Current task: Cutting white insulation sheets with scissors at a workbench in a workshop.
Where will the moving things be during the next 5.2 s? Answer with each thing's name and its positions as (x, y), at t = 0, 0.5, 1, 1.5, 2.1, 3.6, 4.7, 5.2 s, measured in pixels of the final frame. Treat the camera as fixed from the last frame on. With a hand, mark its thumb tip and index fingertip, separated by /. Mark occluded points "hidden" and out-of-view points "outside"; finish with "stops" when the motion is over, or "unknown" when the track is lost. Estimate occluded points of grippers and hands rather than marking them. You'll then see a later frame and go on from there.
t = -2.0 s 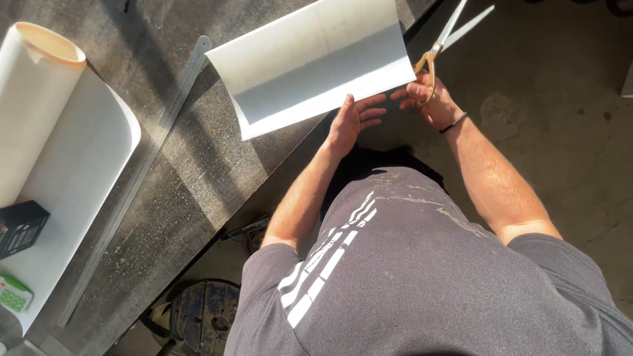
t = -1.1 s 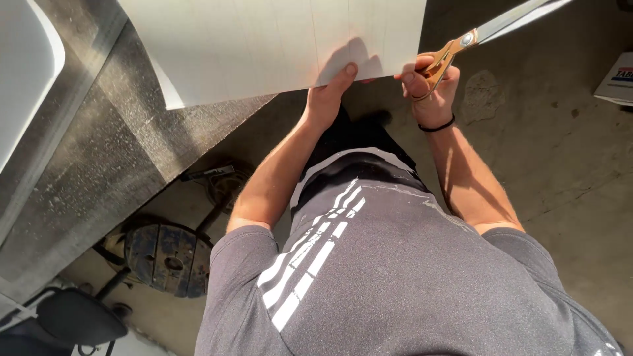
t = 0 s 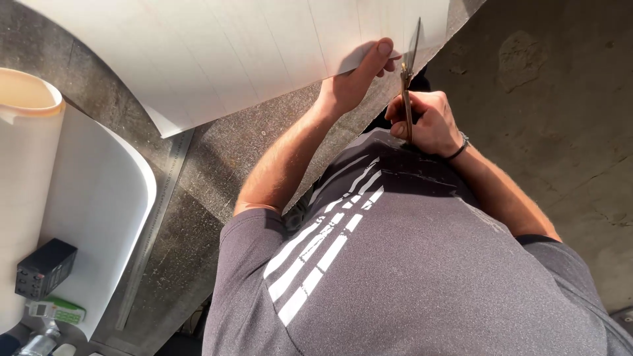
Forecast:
white lined insulation sheet: (252, 44) (246, 48) (250, 55) (242, 66) (250, 64) (260, 54) (270, 59) (276, 53)
left hand: (383, 48)/(396, 61) (383, 50)/(394, 65) (386, 58)/(394, 73) (385, 60)/(394, 76) (386, 57)/(397, 64) (383, 65)/(389, 90) (387, 79)/(393, 107) (399, 91)/(398, 115)
right hand: (391, 132)/(392, 119) (383, 138)/(387, 121) (383, 138)/(391, 124) (381, 139)/(389, 130) (381, 139)/(389, 131) (382, 131)/(389, 131) (380, 132)/(391, 133) (390, 122)/(403, 129)

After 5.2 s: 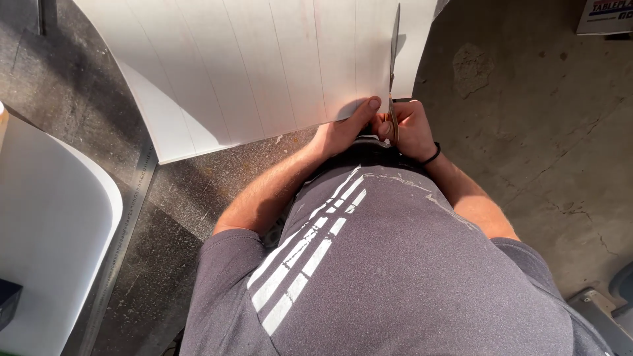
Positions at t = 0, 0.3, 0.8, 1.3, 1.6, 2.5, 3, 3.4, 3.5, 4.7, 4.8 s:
orange-handled scissors: (393, 77) (388, 76) (393, 69) (396, 72) (396, 71) (401, 64) (397, 59) (379, 64) (378, 62) (362, 45) (362, 44)
white lined insulation sheet: (259, 61) (263, 62) (274, 63) (283, 70) (280, 67) (290, 69) (320, 43) (278, 72) (279, 74) (263, 104) (263, 104)
left hand: (382, 97)/(382, 120) (388, 96)/(386, 117) (391, 105)/(387, 128) (387, 112)/(377, 140) (387, 114)/(385, 130) (384, 131)/(383, 137) (355, 108)/(358, 98) outside outside/(326, 4) (340, 5)/(339, 12) (339, 7)/(339, 13)
right hand: (375, 128)/(387, 134) (368, 124)/(382, 137) (377, 119)/(387, 136) (378, 116)/(390, 135) (379, 113)/(388, 134) (382, 103)/(398, 125) (367, 109)/(389, 119) (365, 116)/(381, 120) (368, 113)/(383, 118) (357, 100)/(376, 106) (356, 100)/(377, 105)

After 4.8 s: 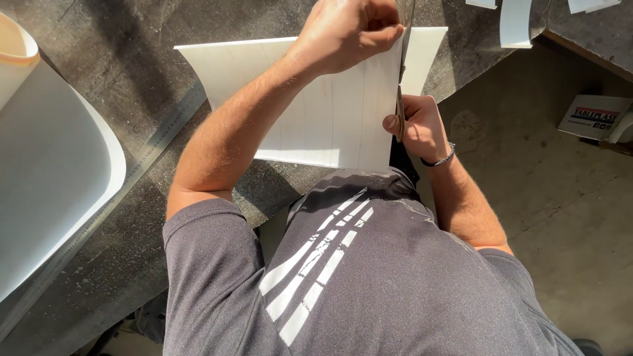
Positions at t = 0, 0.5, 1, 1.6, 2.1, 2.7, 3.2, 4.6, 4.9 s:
orange-handled scissors: (402, 72) (400, 62) (458, 2) (503, 42) (471, 29) (436, 41) (469, 28) (509, 127) (519, 133)
white lined insulation sheet: (309, 101) (304, 106) (293, 118) (293, 118) (293, 118) (293, 118) (293, 118) (375, 100) (369, 97)
narrow white insulation strip: (422, 60) (427, 44) outside outside outside outside outside hidden hidden
left hand: (398, 33)/(395, 39) (388, 31)/(379, 38) (374, 84)/(398, 47) (427, 60)/(467, 14) (496, 219)/(506, 161) outside (433, 203)/(466, 172) (386, 183)/(399, 178) (398, 166)/(404, 164)
right hand: (383, 121)/(396, 130) (383, 109)/(391, 117) (416, 57)/(424, 47) (453, 72)/(453, 64) (439, 71)/(447, 69) (403, 74)/(418, 66) (421, 77)/(430, 70) (457, 144)/(466, 144) (463, 144)/(468, 140)

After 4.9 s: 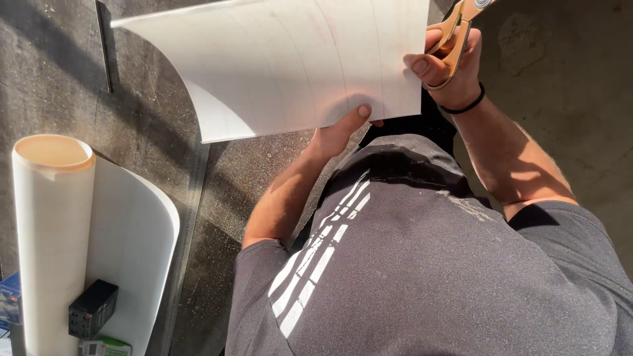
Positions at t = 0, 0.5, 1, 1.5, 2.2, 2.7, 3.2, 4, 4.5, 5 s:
orange-handled scissors: (469, 14) (390, 96) (373, 98) (372, 98) (374, 100) (374, 100) (375, 93) (375, 94) (376, 95) (378, 90)
white lined insulation sheet: (297, 64) (238, 74) (233, 93) (230, 106) (235, 118) (237, 123) (232, 116) (237, 110) (248, 103) (246, 103)
left hand: (365, 112)/(374, 109) (340, 81)/(357, 83) (339, 84)/(360, 86) (342, 82)/(361, 94) (349, 86)/(369, 94) (348, 86)/(368, 95) (346, 80)/(366, 87) (342, 80)/(364, 87) (357, 89)/(373, 101) (359, 91)/(371, 109)
right hand: (416, 59)/(422, 51) (385, 150)/(382, 136) (369, 151)/(371, 135) (365, 153)/(368, 135) (368, 157)/(370, 137) (370, 160)/(370, 141) (372, 152)/(372, 138) (369, 148)/(372, 138) (368, 151)/(375, 140) (365, 145)/(375, 141)

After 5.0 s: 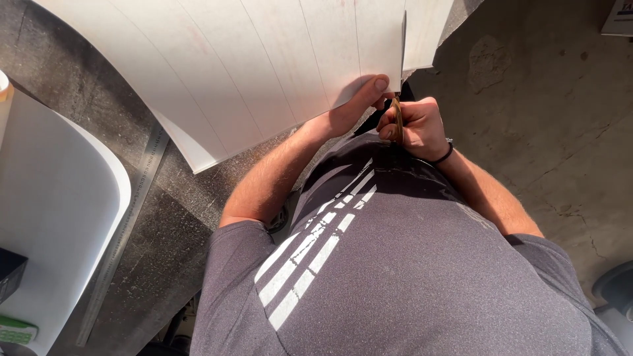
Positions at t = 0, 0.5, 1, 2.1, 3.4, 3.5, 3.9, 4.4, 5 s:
orange-handled scissors: (401, 81) (408, 82) (408, 80) (401, 76) (400, 78) (401, 72) (386, 91) (387, 64) (385, 64)
white lined insulation sheet: (257, 61) (278, 69) (283, 71) (286, 79) (331, 55) (332, 46) (313, 56) (298, 104) (299, 104)
left hand: (383, 78)/(386, 100) (389, 95)/(388, 125) (390, 104)/(386, 130) (396, 110)/(397, 129) (378, 164)/(379, 151) (363, 168)/(369, 149) outside (346, 14)/(327, 34) (341, 15)/(325, 35)
right hand: (375, 137)/(384, 134) (380, 142)/(389, 137) (377, 136)/(391, 140) (387, 126)/(397, 136) (381, 129)/(396, 137) (379, 128)/(392, 133) (374, 144)/(376, 134) (382, 112)/(387, 120) (375, 113)/(391, 121)

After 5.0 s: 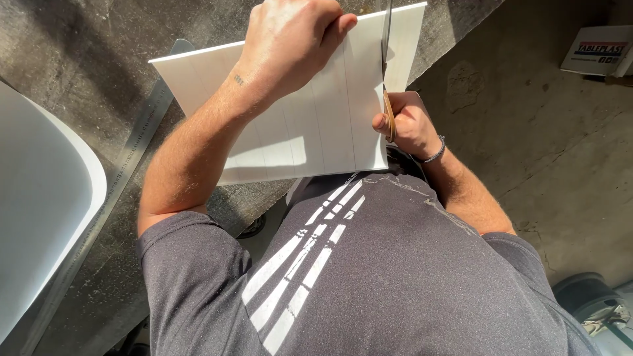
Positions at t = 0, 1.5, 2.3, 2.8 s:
orange-handled scissors: (385, 71) (386, 70) (372, 80) (355, 83)
left hand: (351, 18)/(331, 35) (355, 19)/(331, 41) (362, 20)/(352, 28) (336, 26)/(333, 25)
right hand: (371, 120)/(383, 127) (370, 122)/(386, 129) (361, 132)/(368, 132) (345, 132)/(356, 134)

